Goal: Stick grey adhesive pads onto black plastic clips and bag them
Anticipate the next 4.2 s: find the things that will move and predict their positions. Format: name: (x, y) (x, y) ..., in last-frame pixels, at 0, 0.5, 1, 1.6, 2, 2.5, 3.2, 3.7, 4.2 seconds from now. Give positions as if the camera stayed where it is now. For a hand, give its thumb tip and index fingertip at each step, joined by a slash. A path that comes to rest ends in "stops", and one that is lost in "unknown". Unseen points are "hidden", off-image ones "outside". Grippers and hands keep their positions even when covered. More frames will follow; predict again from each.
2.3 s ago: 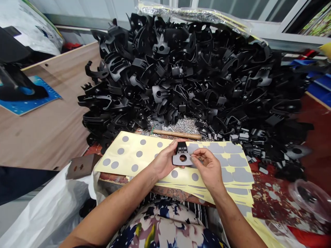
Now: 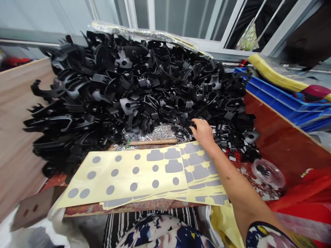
black plastic clip: (192, 125) (150, 164) (137, 152) (136, 152) (149, 161) (149, 161) (131, 169) hidden hidden
grey adhesive pad: (155, 156) (155, 156) (155, 156) (155, 170) (158, 166) (155, 167) (143, 175) hidden hidden
right hand: (194, 126)/(192, 123) (160, 162)/(165, 158) (165, 160)/(161, 160) (164, 169)/(162, 168) (163, 161)/(165, 156) (161, 160)/(162, 158) (159, 167)/(166, 150) (200, 132)/(194, 132) (194, 133)/(192, 129)

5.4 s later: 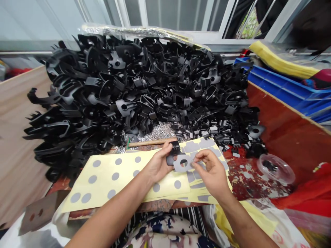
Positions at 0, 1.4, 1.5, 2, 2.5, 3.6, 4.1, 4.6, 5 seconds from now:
black plastic clip: (174, 152) (174, 158) (174, 158) (172, 164) (76, 192) (139, 177) hidden hidden hidden
grey adhesive pad: (184, 163) (176, 165) (176, 167) (174, 175) (88, 204) (151, 186) hidden hidden hidden
black plastic clip: hidden hidden hidden hidden hidden hidden hidden (202, 130) (160, 170)
left hand: (175, 145)/(176, 142) (173, 153)/(175, 147) (179, 162)/(176, 148) (180, 165)/(174, 155) (92, 198)/(82, 174) (150, 178)/(137, 164) unknown
right hand: (193, 163)/(196, 161) (186, 160)/(186, 161) (186, 162)/(183, 163) (180, 166)/(182, 156) (176, 145)/(171, 146) (155, 176)/(148, 180) (210, 119)/(204, 115) (203, 136)/(208, 134) (186, 160)/(182, 161)

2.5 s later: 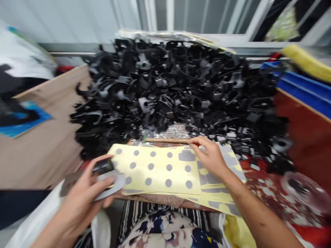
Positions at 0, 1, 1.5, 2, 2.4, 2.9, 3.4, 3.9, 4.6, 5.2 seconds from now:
black plastic clip: (106, 173) (154, 170) hidden hidden hidden hidden hidden hidden hidden hidden
grey adhesive pad: (111, 186) (163, 181) hidden hidden hidden hidden hidden hidden hidden hidden
black plastic clip: hidden hidden hidden (218, 134) (173, 167) (187, 180) (167, 160) (166, 161) (164, 162) (162, 165)
grey adhesive pad: (187, 156) (187, 156) (187, 156) (187, 156) (187, 156) (188, 158) (190, 160) (166, 169) (165, 170) (166, 172)
left hand: (119, 179)/(109, 159) (164, 173)/(153, 158) unknown
right hand: (190, 145)/(186, 146) (169, 171)/(163, 174) (227, 124)/(220, 119) (218, 140)/(224, 139) (198, 162)/(194, 162) (195, 162)/(191, 158) (199, 157)/(205, 151) (176, 163)/(180, 159) (176, 165)/(177, 161) (173, 168)/(174, 160)

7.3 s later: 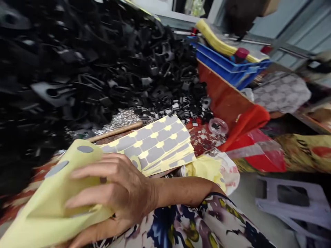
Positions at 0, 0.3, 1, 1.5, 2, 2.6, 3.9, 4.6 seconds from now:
yellow backing sheet with grey dots: (65, 200) (176, 192) (191, 173) (196, 174) (201, 175) (201, 175) (224, 172) (231, 182)
white printed plastic bag: (215, 172) (215, 172) (213, 183) (218, 178) (212, 178) (224, 182) (248, 193) (269, 201)
right hand: (82, 243)/(65, 202) (185, 194)/(182, 174) (182, 182)/(181, 178) unknown

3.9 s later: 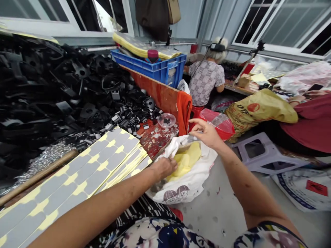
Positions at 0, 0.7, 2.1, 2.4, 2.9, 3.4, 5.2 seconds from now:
yellow backing sheet with grey dots: (185, 160) (179, 168) hidden hidden hidden hidden hidden
white printed plastic bag: (184, 172) (181, 173) (172, 166) (172, 163) (170, 158) (112, 165) (112, 165)
left hand: (170, 169)/(178, 167) (157, 170)/(150, 178) (142, 177)/(149, 166) (153, 168)/(156, 162) unknown
right hand: (191, 132)/(189, 121) (179, 128)/(179, 126) (170, 140)/(166, 139) (164, 139)/(162, 138) (164, 135)/(164, 131) (64, 153)/(65, 157) (114, 194)/(116, 200)

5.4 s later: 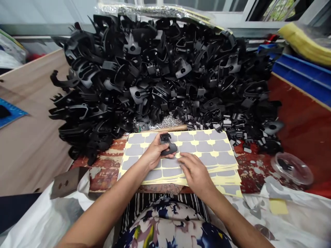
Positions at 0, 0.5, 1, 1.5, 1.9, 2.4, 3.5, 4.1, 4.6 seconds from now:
black plastic clip: (168, 145) (167, 143) (166, 143) (166, 142) (171, 153) (170, 152) hidden hidden hidden
grey adhesive pad: (171, 163) (171, 163) (172, 163) (177, 170) (174, 161) (173, 160) hidden hidden hidden
black plastic clip: hidden hidden hidden hidden hidden hidden hidden (173, 142) (154, 144)
left hand: (172, 144)/(168, 134) (170, 142)/(166, 134) (169, 142)/(165, 133) (170, 142)/(165, 133) (165, 142)/(173, 141) (165, 142)/(172, 141) unknown
right hand: (186, 165)/(179, 165) (181, 170)/(176, 171) (184, 162)/(180, 161) (185, 167)/(186, 163) (182, 156)/(184, 153) (180, 156)/(182, 154) (190, 122)/(188, 122) (180, 138)/(178, 134) (182, 153)/(175, 152)

